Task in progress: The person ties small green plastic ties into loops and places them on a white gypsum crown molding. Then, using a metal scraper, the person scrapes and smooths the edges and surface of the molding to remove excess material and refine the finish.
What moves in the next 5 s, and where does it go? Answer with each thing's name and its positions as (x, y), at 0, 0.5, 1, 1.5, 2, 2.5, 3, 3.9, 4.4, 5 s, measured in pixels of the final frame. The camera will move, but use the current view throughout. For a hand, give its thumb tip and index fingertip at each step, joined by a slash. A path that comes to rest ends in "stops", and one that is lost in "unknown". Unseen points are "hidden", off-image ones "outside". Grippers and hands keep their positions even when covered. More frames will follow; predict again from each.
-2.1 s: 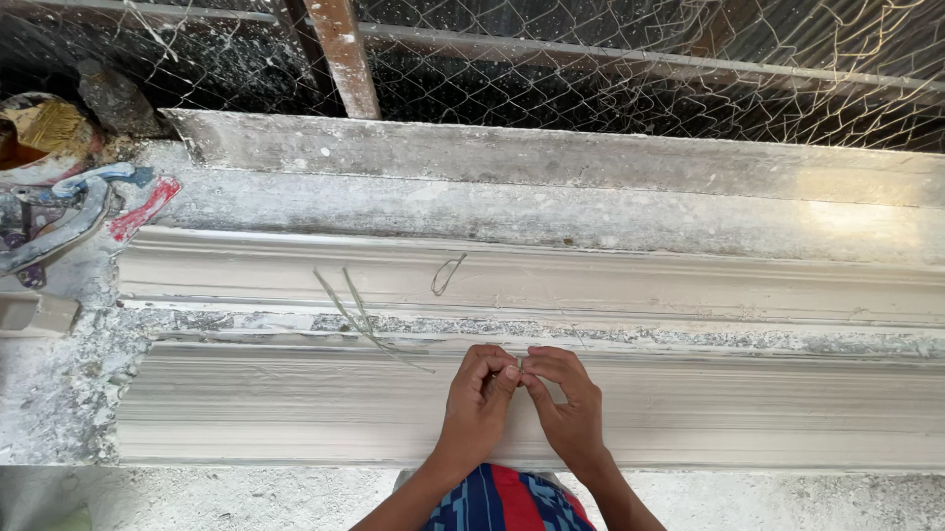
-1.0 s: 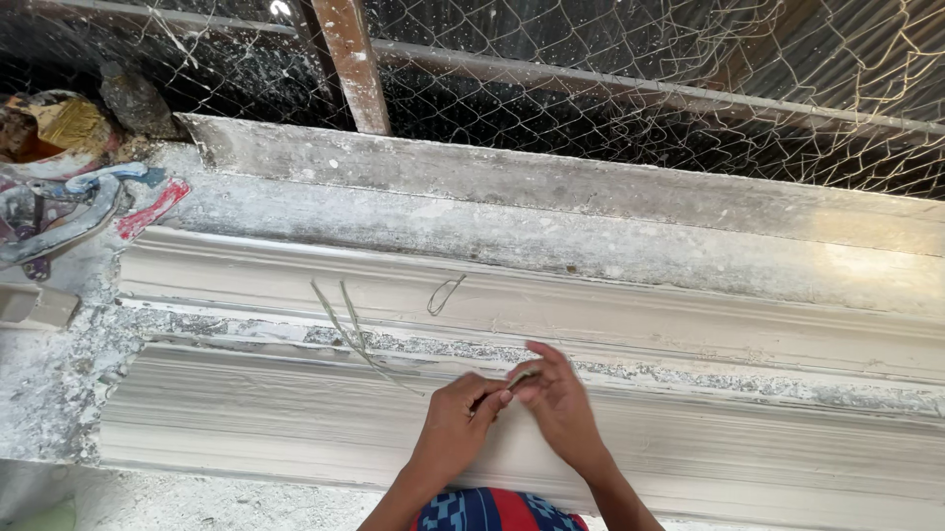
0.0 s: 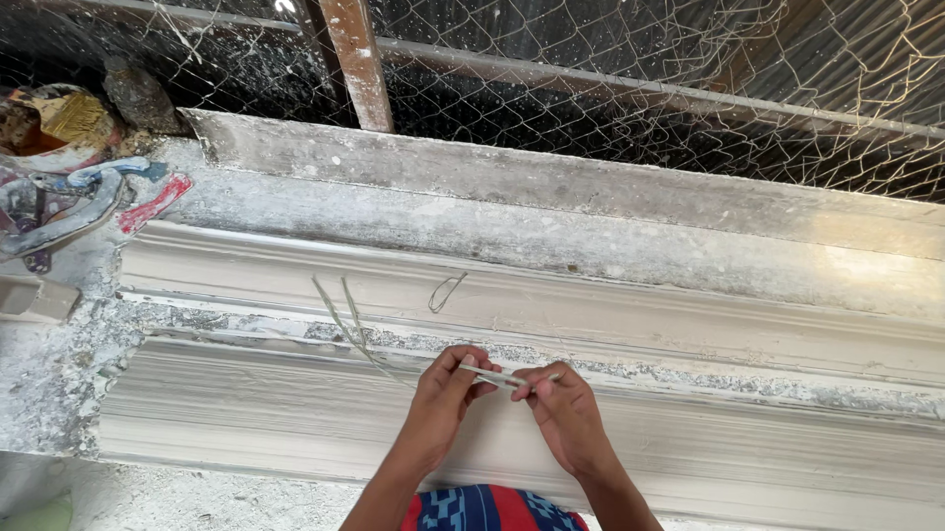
small green plastic tie: (505, 378) (498, 390) (540, 404) (484, 377) (522, 395) (529, 393) (479, 369) (441, 296) stops
small green plastic tie: (349, 335) (349, 335) (349, 335) (349, 335) (349, 335) (349, 335) (349, 335) (341, 325) (325, 321) (383, 418)
left hand: (472, 361)/(487, 362) (491, 364)/(501, 355) (532, 444)/(540, 454) (465, 350)/(477, 354) (502, 383)/(515, 382) (517, 422)/(529, 434) (467, 333)/(453, 331) (371, 321)/(358, 316) (339, 320)/(331, 315) (410, 430)/(425, 415)
right hand: (544, 383)/(535, 383) (528, 415)/(536, 417) (556, 373)/(555, 377) (521, 398)/(526, 396) (545, 404)/(548, 399) (545, 370)/(543, 368) (496, 403)/(503, 399) (552, 381)/(541, 373) (481, 376)/(472, 363) (433, 315)/(420, 331)

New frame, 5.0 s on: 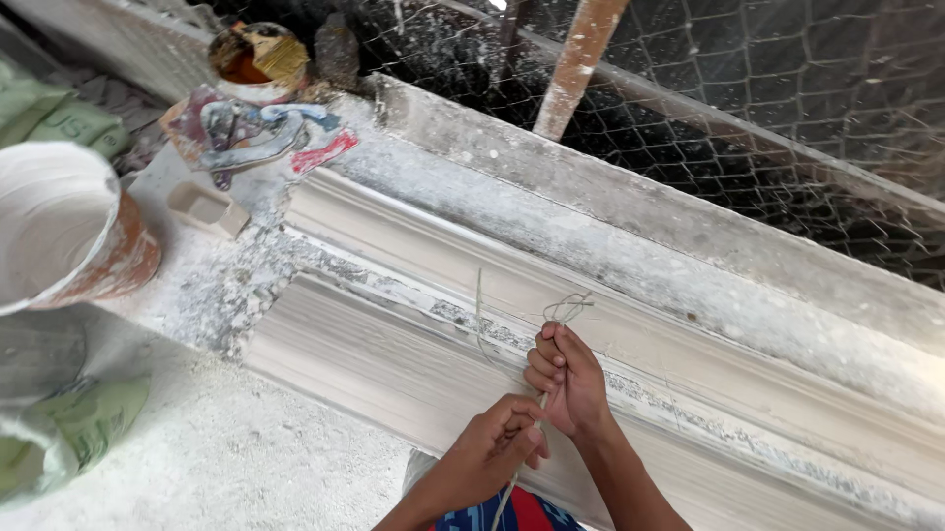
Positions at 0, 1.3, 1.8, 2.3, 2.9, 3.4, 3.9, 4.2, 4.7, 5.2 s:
small green plastic tie: (537, 416) (534, 384) (570, 358) (578, 339) (564, 402) (559, 382) (570, 377) (557, 373) (556, 354) (553, 365)
left hand: (535, 430)/(547, 419) (513, 379)/(525, 370) (549, 363)/(545, 362) (536, 390)/(543, 376) (546, 425)/(549, 419) (550, 370)/(551, 381) (552, 388)/(559, 378) (542, 378)/(552, 381) (545, 363)/(545, 368) (559, 376)/(554, 368)
right hand: (565, 326)/(551, 338) (535, 384)/(524, 385) (550, 364)/(528, 353) (553, 364)/(535, 364) (543, 425)/(533, 420) (555, 384)/(562, 374) (562, 383)/(572, 382) (561, 376)/(560, 368) (550, 369)/(557, 361) (570, 370)/(569, 365)

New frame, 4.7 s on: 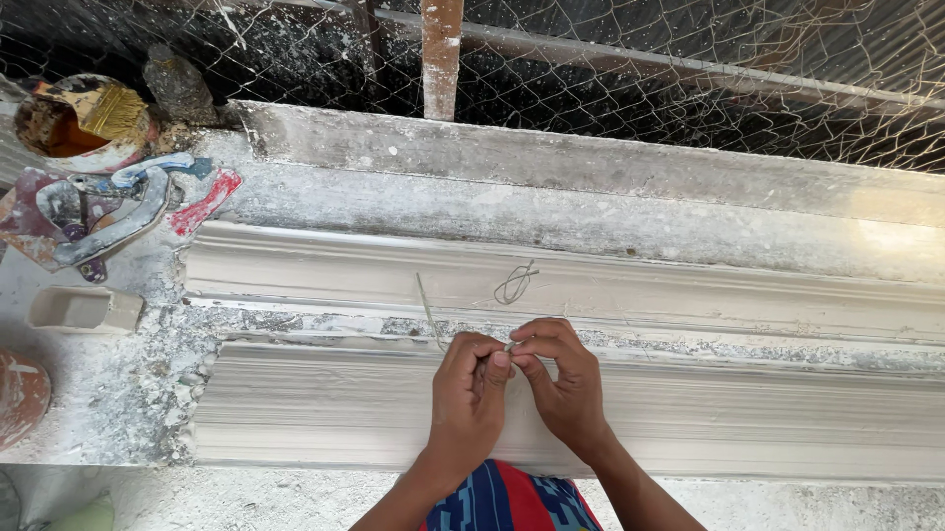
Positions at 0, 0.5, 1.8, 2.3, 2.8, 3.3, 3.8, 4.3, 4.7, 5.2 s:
small green plastic tie: (511, 348) (512, 359) (514, 368) (520, 368) (540, 375) (489, 341) (533, 338) (508, 326) (487, 288) (487, 288)
small green plastic tie: (437, 335) (437, 335) (437, 335) (437, 335) (437, 335) (437, 335) (437, 335) (437, 335) (437, 335) (485, 350)
left hand: (504, 356)/(507, 359) (522, 361)/(516, 355) (489, 367)/(505, 365) (514, 398)/(526, 402) (525, 409)/(538, 423) (479, 320)/(474, 313) (521, 363)/(515, 367) (493, 336)/(484, 339) (474, 310)/(470, 304) (493, 374)/(493, 369)
right hand: (512, 358)/(516, 348) (532, 351)/(529, 346) (534, 368)/(517, 367) (557, 354)/(556, 364) (558, 342)/(559, 351) (520, 361)/(527, 367) (552, 327)/(554, 331) (534, 314)/(535, 320) (546, 296)/(549, 287) (535, 380)/(528, 380)

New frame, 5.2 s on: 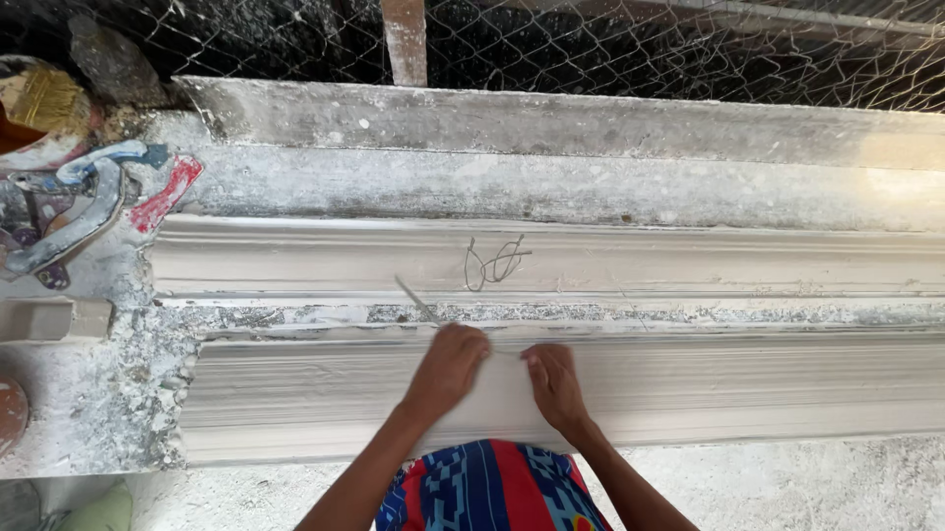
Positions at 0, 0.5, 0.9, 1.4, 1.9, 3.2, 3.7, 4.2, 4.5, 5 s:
small green plastic tie: (472, 341) (498, 367) (486, 413) (465, 412) (384, 373) (468, 376) (466, 377) (473, 334) (498, 355) (498, 372)
left hand: (486, 354)/(486, 350) (491, 358)/(496, 355) (479, 343)/(486, 350) (469, 335)/(475, 342) (392, 317)/(399, 322) (483, 331)/(488, 340) (470, 339)/(465, 314) (451, 323)/(452, 322) (484, 339)/(481, 340) (494, 360)/(490, 357)
right hand: (531, 355)/(524, 354) (513, 307)/(487, 311) (509, 318)/(503, 321) (532, 297)/(513, 287) (658, 317)/(649, 309) (502, 301)/(478, 309) (484, 321)/(475, 327) (513, 320)/(503, 296) (489, 327)/(468, 327) (492, 325)/(490, 340)

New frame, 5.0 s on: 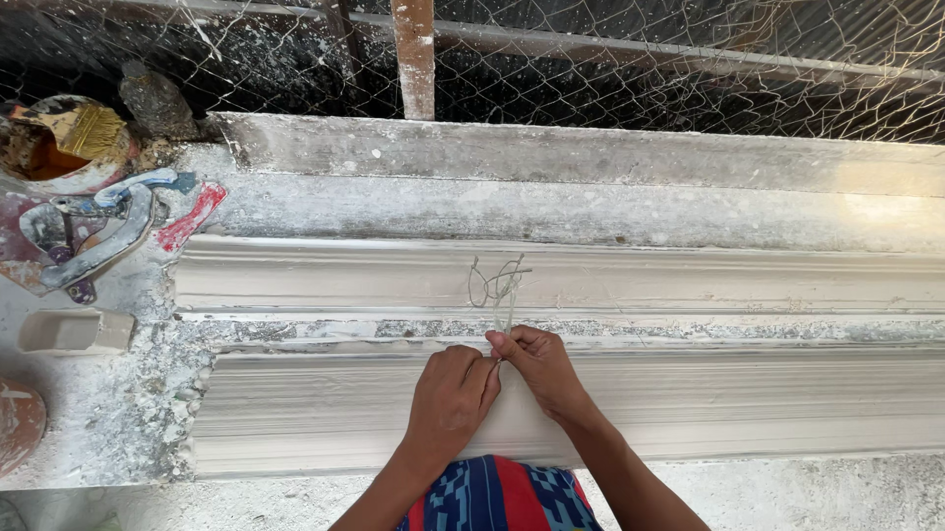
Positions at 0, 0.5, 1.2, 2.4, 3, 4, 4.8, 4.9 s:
small green plastic tie: (503, 322) (503, 369) (508, 355) (499, 342) (497, 341) (500, 342) (483, 345) (493, 336)
left hand: (498, 369)/(493, 365) (518, 411)/(519, 412) (503, 339)/(511, 349) (488, 341)/(505, 345) (496, 339)/(498, 345) (483, 344)/(496, 347) (466, 346)/(485, 343) (462, 344)/(476, 348)
right hand: (495, 340)/(493, 355) (512, 402)/(504, 403) (512, 347)/(513, 338) (504, 341)/(499, 331) (505, 343)/(501, 337) (507, 346)/(494, 338) (530, 341)/(514, 339) (541, 331)/(529, 334)

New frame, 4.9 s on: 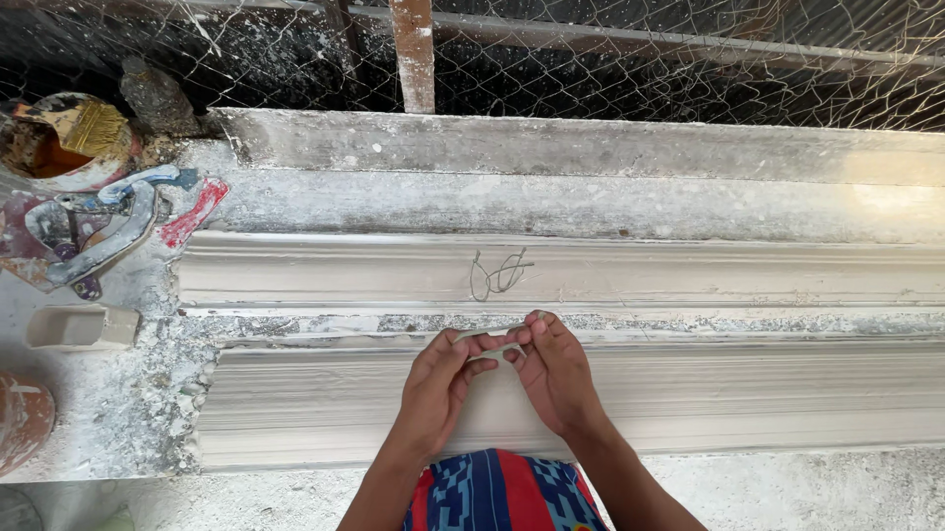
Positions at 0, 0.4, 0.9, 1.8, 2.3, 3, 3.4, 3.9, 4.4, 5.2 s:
small green plastic tie: (511, 270) (511, 270) (511, 270) (511, 270) (511, 270) (511, 270) (511, 270) (511, 269) (517, 272) (569, 406)
small green plastic tie: (506, 273) (506, 273) (506, 273) (506, 273) (506, 273) (506, 273) (506, 273) (506, 271) (514, 274) (571, 407)
small green plastic tie: (478, 277) (478, 277) (478, 277) (478, 277) (478, 277) (478, 277) (478, 277) (494, 270) (507, 274) (560, 397)
small green plastic tie: (495, 330) (485, 346) (517, 379) (512, 372) (459, 351) (465, 321) (467, 280) (485, 274) (499, 277) (533, 374)
left hand: (463, 338)/(478, 342) (476, 340)/(486, 337) (504, 406)/(518, 415) (504, 398)/(520, 409) (445, 329)/(437, 328) (469, 316)/(474, 325) (471, 294)/(465, 304) (481, 285)/(473, 293) (495, 284)/(491, 283) (539, 383)/(531, 378)
right hand: (543, 324)/(531, 327) (513, 351)/(513, 348) (528, 345)/(521, 346) (521, 347)/(515, 348) (487, 370)/(486, 370) (563, 333)/(555, 329) (548, 364)/(545, 359) (542, 363)/(540, 361) (540, 363)/(538, 361) (540, 373)/(525, 371)

